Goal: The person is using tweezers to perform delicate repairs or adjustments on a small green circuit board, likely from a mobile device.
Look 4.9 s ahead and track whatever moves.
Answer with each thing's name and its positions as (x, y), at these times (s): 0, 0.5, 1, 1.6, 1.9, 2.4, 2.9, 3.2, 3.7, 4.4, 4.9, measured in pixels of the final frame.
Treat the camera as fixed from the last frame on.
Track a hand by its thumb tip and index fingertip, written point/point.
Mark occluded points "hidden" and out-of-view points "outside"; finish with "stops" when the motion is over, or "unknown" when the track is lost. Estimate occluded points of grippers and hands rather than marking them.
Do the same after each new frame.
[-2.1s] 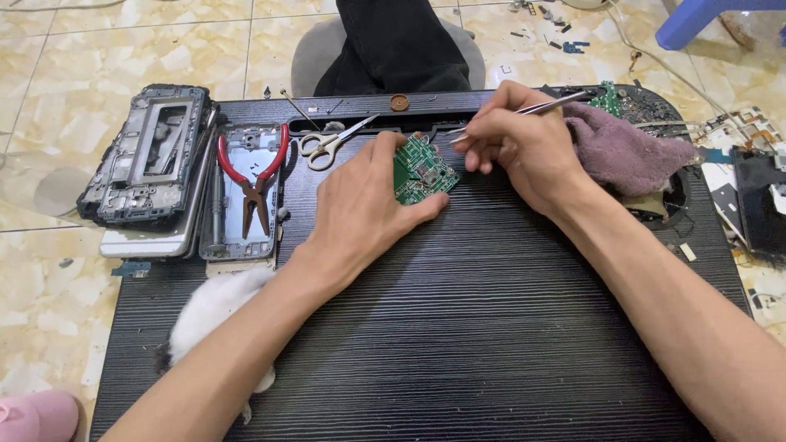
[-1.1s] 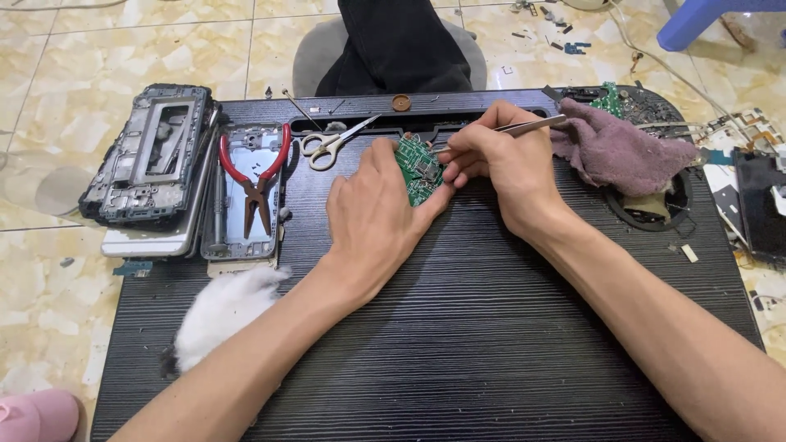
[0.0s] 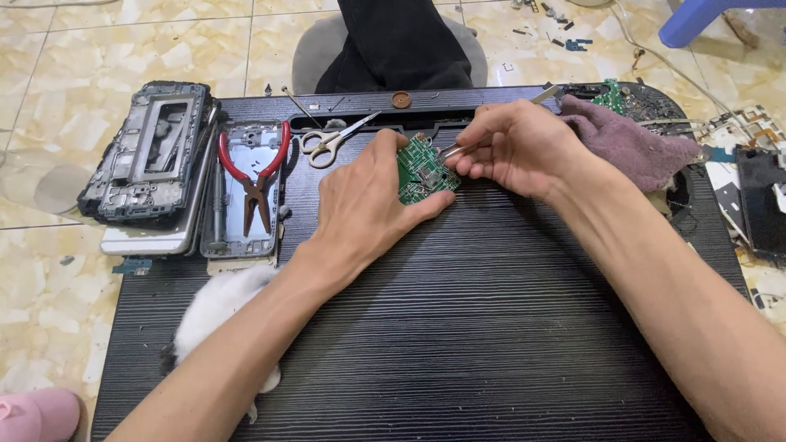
metal tweezers: (499, 123) (500, 119) (497, 112) (501, 114) (504, 113) (502, 115) (519, 109) (520, 119) (520, 117) (519, 114) (509, 120)
left hand: (450, 192)/(400, 146) (452, 198)/(408, 153) (455, 201)/(412, 155) (457, 201)/(415, 155) (456, 202)/(414, 156) (458, 199)/(413, 157) (454, 191)/(406, 153) (465, 205)/(403, 154) (438, 206)/(416, 138) (443, 184)/(419, 146) (444, 200)/(416, 139)
right hand: (459, 143)/(476, 138) (465, 145)/(486, 133) (464, 152)/(497, 132) (471, 150)/(504, 135) (465, 152)/(499, 142) (472, 153)/(505, 137) (482, 149)/(511, 140) (474, 147)/(490, 145) (471, 141)/(487, 139) (466, 133)/(484, 133) (456, 136)/(473, 131)

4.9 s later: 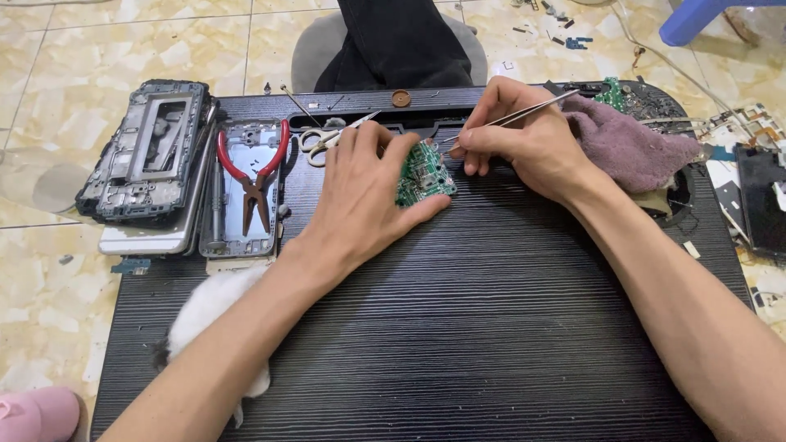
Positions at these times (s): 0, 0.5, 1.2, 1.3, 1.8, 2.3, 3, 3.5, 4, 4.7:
metal tweezers: (510, 119) (494, 134) (490, 139) (490, 139) (493, 137) (496, 132) (495, 134) stops
left hand: (444, 200)/(416, 139) (452, 181)/(384, 146) (453, 172)/(383, 152) stops
right hand: (456, 135)/(473, 130) (434, 136)/(455, 147) (433, 133)/(452, 148) (434, 133)/(455, 150) (438, 138)/(460, 150) (438, 136)/(456, 145) (437, 141)/(455, 146) (436, 139)/(454, 145) (437, 123)/(457, 149) (434, 140)/(451, 149)

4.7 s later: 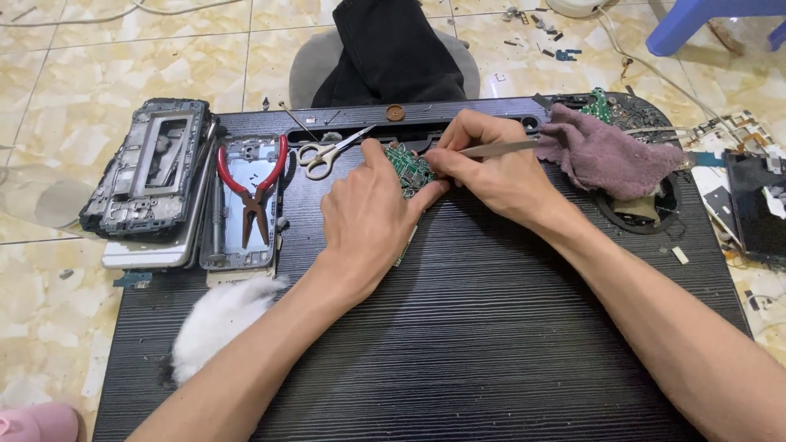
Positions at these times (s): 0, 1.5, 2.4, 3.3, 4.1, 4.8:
right hand: (426, 153)/(442, 162) (431, 138)/(452, 163) (429, 140)/(450, 163) (432, 148)/(444, 165) (432, 144)/(453, 160) (431, 142)/(458, 158)

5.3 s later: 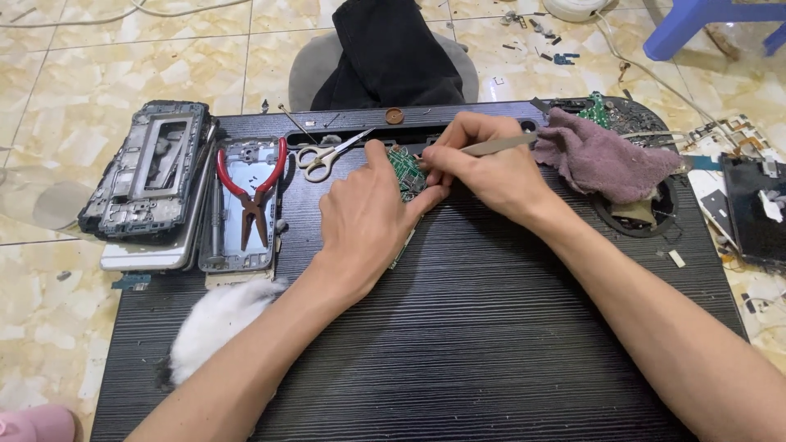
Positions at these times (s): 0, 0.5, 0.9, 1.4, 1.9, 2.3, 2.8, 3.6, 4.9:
metal tweezers: (480, 149) (485, 145) (486, 145) (487, 147) (488, 142) (499, 136) (491, 131) stops
left hand: (445, 188)/(378, 164) (443, 188)/(377, 161) (445, 186)/(384, 164) (443, 188)/(384, 168) (447, 190)/(386, 158) (450, 198)/(388, 159) (453, 200)/(394, 162) (452, 193)/(391, 164) (453, 199)/(397, 162)
right hand: (423, 151)/(436, 164) (428, 151)/(446, 158) (431, 150)/(447, 163) (430, 149)/(448, 153) (435, 156)/(447, 143) (447, 151)/(459, 138) (440, 135)/(455, 136) (434, 146)/(457, 158) (434, 148)/(459, 153)

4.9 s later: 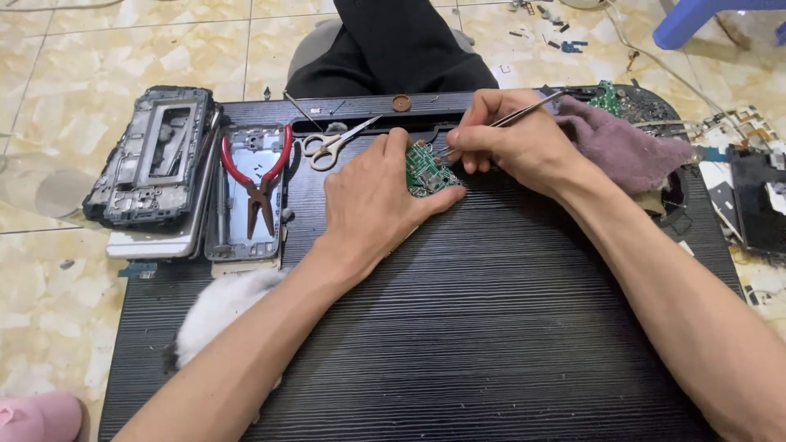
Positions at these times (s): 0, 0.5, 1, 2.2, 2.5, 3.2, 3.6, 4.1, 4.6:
right hand: (445, 136)/(470, 141) (449, 129)/(472, 137) (443, 138)/(471, 143) (446, 132)/(469, 139) (443, 132)/(466, 135) (444, 136)/(471, 144) (446, 132)/(472, 143) (449, 128)/(475, 139) (456, 121)/(474, 119)

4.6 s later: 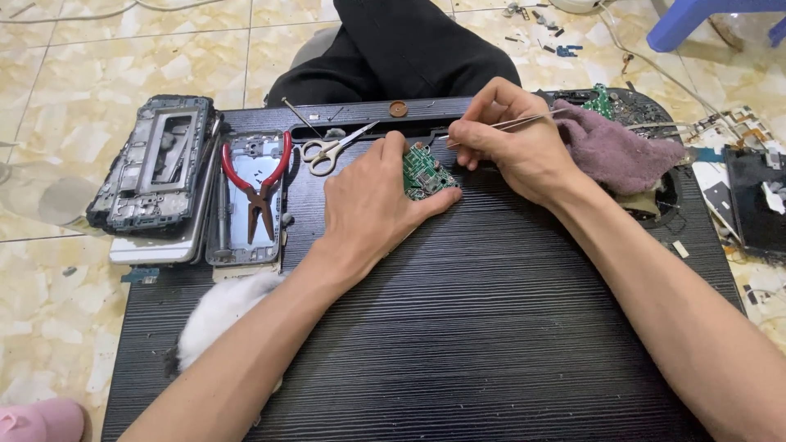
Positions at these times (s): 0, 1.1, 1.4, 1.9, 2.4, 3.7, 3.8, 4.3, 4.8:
metal tweezers: (502, 125) (497, 129) (502, 126) (504, 123) (504, 124) (500, 125) (492, 130) (478, 181) (460, 212)
left hand: (461, 191)/(404, 156) (460, 191)/(402, 164) (459, 192)/(405, 158) (458, 192)/(403, 158) (455, 192)/(403, 155) (456, 200)/(411, 155) (456, 201)/(410, 152) (450, 181)/(399, 162) (442, 191)/(395, 165)
right hand: (450, 126)/(468, 124) (444, 131)/(464, 137) (445, 129)/(470, 136) (447, 122)/(470, 130) (459, 143)/(472, 132) (447, 139)/(471, 137) (441, 145)/(462, 140) (432, 162)/(455, 169) (432, 176)/(442, 197)

